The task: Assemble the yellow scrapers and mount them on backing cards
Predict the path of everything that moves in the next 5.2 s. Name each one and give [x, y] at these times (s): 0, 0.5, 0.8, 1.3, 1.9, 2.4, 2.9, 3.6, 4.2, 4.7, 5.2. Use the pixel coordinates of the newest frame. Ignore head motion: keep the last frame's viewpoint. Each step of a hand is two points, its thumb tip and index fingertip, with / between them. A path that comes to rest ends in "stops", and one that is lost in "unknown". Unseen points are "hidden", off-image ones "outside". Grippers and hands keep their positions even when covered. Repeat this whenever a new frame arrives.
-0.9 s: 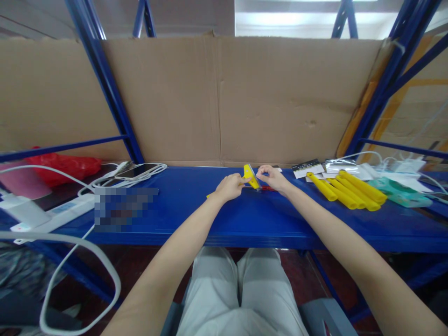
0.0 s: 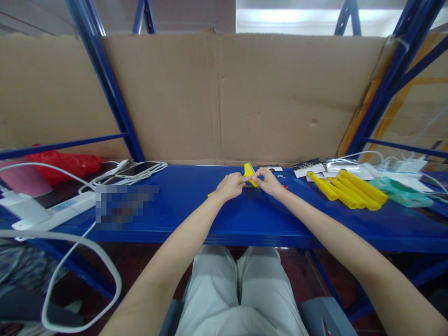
yellow scraper: [249, 175] [247, 172] [246, 170] [247, 169] [233, 177] [235, 186] [236, 188] stops
left hand: [243, 184]/[251, 178] [242, 181]/[249, 174] [241, 179]/[247, 169] [239, 180]/[252, 173] [239, 170]/[240, 157] [244, 180]/[240, 168] [245, 181]/[241, 169] [246, 180]/[243, 168] [251, 180]/[251, 165] [253, 182]/[254, 167] [250, 184]/[254, 170]
right hand: [252, 177]/[254, 180] [253, 172]/[256, 171] [250, 176]/[254, 178] [250, 175]/[255, 179] [288, 176]/[287, 176] [285, 177]/[283, 178] [284, 177]/[283, 178] [283, 169]/[280, 170] [257, 167]/[257, 170] [255, 168]/[258, 171] [255, 171]/[256, 165]

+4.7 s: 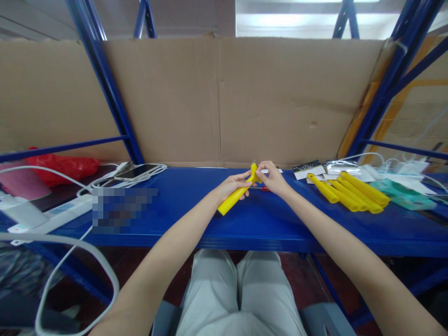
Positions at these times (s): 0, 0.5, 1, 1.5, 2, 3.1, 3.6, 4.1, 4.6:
yellow scraper: [239, 192] [238, 193] [238, 192] [230, 184] [228, 183] [227, 187] stops
red-handled screwdriver: [265, 189] [265, 189] [265, 189] [265, 189] [266, 188] [272, 173] [272, 174] stops
left hand: [253, 184]/[254, 169] [250, 186]/[254, 172] [251, 185]/[253, 171] [238, 175]/[233, 162] [235, 174]/[229, 162] [233, 177]/[228, 169] [233, 178]/[229, 168] [234, 180]/[230, 169] [232, 181]/[229, 169]
right hand: [255, 170]/[258, 173] [255, 174]/[256, 167] [254, 173]/[256, 164] [256, 191]/[256, 176] [269, 190]/[266, 189] [277, 176]/[275, 173] [276, 176]/[274, 173] [275, 180]/[274, 177] [273, 180]/[275, 178]

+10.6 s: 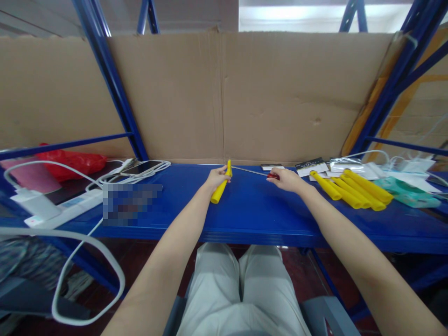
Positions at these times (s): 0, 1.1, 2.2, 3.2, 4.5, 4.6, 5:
red-handled screwdriver: [268, 175] [269, 177] [269, 177] [269, 178] [273, 179] [274, 179] [278, 178]

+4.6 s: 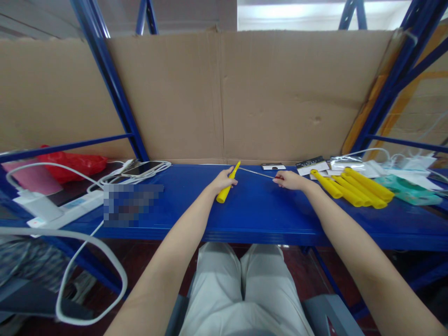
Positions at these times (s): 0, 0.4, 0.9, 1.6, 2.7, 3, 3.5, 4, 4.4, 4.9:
yellow scraper: [228, 184] [231, 184] [233, 183] [234, 182] [234, 180] [234, 181] [233, 180] [233, 180] [222, 173] [218, 172]
red-handled screwdriver: [274, 178] [278, 178] [280, 180] [291, 181] stops
black and white backing card: [274, 167] [274, 167] [274, 167] [274, 167] [274, 167] [271, 166] [270, 158] [261, 156] [249, 161] [243, 164]
left hand: [237, 183]/[233, 165] [238, 184]/[234, 168] [236, 186]/[236, 172] [237, 182]/[234, 169] [239, 179]/[232, 176] [237, 177]/[233, 177] [236, 176]/[231, 181] [237, 181]/[233, 180] [223, 168]/[226, 168] [215, 167]/[218, 163]
right hand: [274, 180]/[275, 182] [277, 179]/[278, 182] [280, 181]/[281, 183] [292, 182]/[292, 182] [276, 168]/[282, 164] [276, 169]/[281, 164] [274, 156]/[280, 152] [264, 157]/[274, 147] [257, 158]/[261, 154] [253, 165]/[254, 160]

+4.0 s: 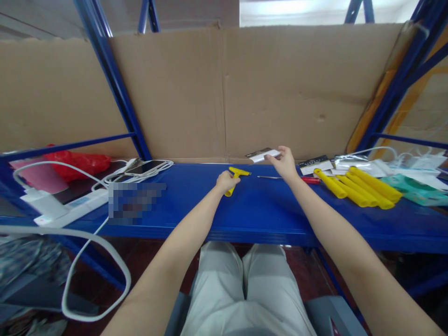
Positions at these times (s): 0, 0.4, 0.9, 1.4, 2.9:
yellow scraper: [234, 179] [224, 172] [220, 171] [212, 168] [219, 166]
black and white backing card: [263, 155] [251, 160] [245, 163] [244, 164] [237, 159]
left hand: [239, 180]/[235, 179] [225, 167]/[227, 167] [216, 166]/[220, 162] [209, 166]/[209, 162] [223, 163]/[225, 157]
right hand: [266, 156]/[277, 146] [259, 157]/[263, 153] [255, 164]/[256, 159] [256, 160]/[257, 157] [248, 164]/[252, 162]

